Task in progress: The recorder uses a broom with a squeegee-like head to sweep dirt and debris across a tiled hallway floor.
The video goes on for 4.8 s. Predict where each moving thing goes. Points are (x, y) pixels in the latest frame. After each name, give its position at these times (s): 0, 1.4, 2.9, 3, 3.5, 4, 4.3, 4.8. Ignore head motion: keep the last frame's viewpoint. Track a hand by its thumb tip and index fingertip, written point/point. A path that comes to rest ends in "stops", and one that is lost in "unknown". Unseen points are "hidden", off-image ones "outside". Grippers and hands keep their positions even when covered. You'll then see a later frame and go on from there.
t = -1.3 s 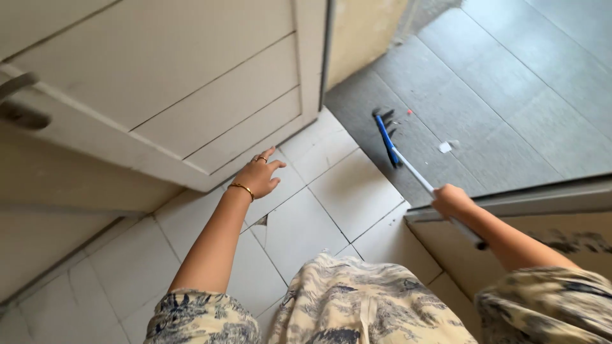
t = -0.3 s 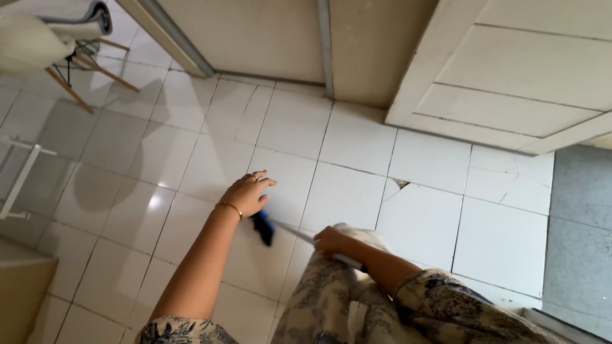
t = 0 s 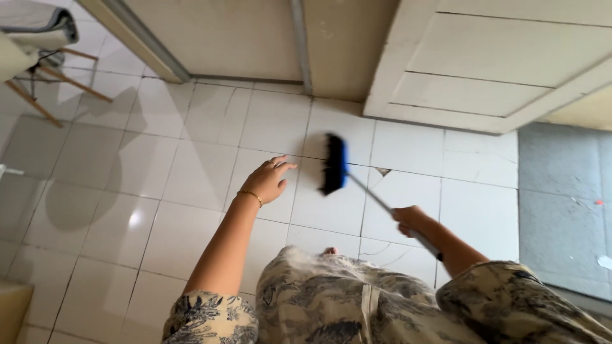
blue broom with black bristles and grey handle: (368, 191) (511, 270) (191, 256) (190, 234) (216, 123) (333, 126) (378, 165) (352, 152)
left hand: (283, 182)/(292, 168) (401, 220)/(408, 207) (147, 230)/(150, 217) (153, 217)/(155, 205) (194, 148)/(197, 137) (278, 110)/(284, 102) (285, 103)/(293, 95) (168, 131)/(174, 120)
right hand: (392, 213)/(396, 221) (546, 314)/(540, 302) (219, 255)/(218, 249) (216, 235)/(217, 231) (236, 133)/(241, 132) (355, 146)/(356, 153) (402, 189)/(399, 194) (360, 166)/(365, 172)

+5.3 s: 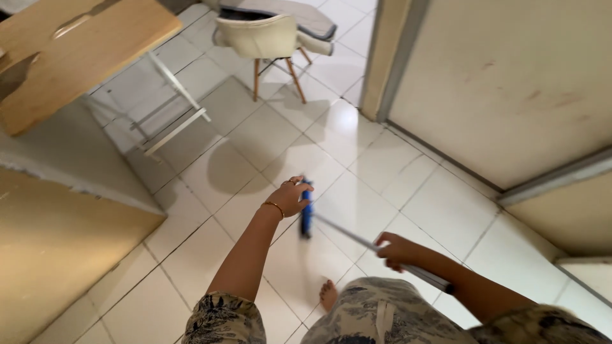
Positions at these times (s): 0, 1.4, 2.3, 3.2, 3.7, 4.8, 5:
blue broom with black bristles and grey handle: (344, 232) (452, 184) (505, 230) (544, 108) (546, 77) (557, 74) (560, 86)
plain beige door with metal lever handle: (512, 86) (512, 86) (507, 6) outside outside outside outside
left hand: (306, 203)/(310, 191) (383, 132)/(392, 125) (468, 68)/(489, 58) (563, 11)/outside outside (574, 5)/outside (566, 17)/(594, 3)
right hand: (379, 257)/(377, 249) (469, 207)/(466, 209) (503, 255)/(498, 258) (562, 108)/(562, 113) (565, 79)/(561, 84) (548, 87)/(550, 94) (548, 97)/(542, 103)

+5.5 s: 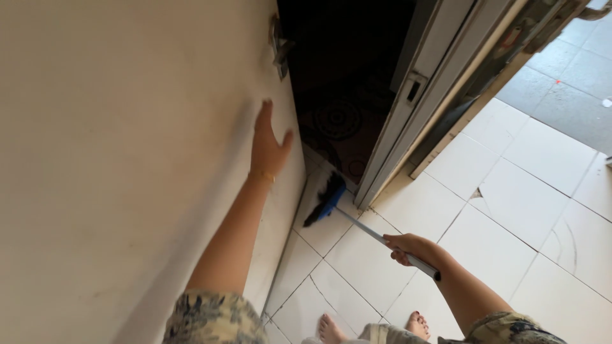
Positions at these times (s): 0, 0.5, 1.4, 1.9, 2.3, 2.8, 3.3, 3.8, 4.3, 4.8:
blue broom with black bristles and grey handle: (361, 226) (375, 245) (476, 259) (473, 269) (418, 334) (429, 299) (566, 210) (597, 242) outside (611, 167)
plain beige door with metal lever handle: (148, 158) (185, 128) (255, 176) (280, 223) (282, 240) (233, 203) (233, 203) (233, 203) (233, 203) hidden
left hand: (289, 131)/(269, 101) (289, 74)/(279, 52) (376, 114)/(358, 85) (391, 138)/(380, 110) (400, 156)/(393, 125) (420, 226)/(424, 209) (515, 184)/(511, 166) (604, 168)/(599, 154) outside outside
right hand: (384, 236)/(395, 248) (401, 267)/(399, 273) (513, 298)/(495, 280) (519, 290)/(503, 283) outside (472, 321)/(461, 308) (593, 233)/(581, 230) outside outside outside

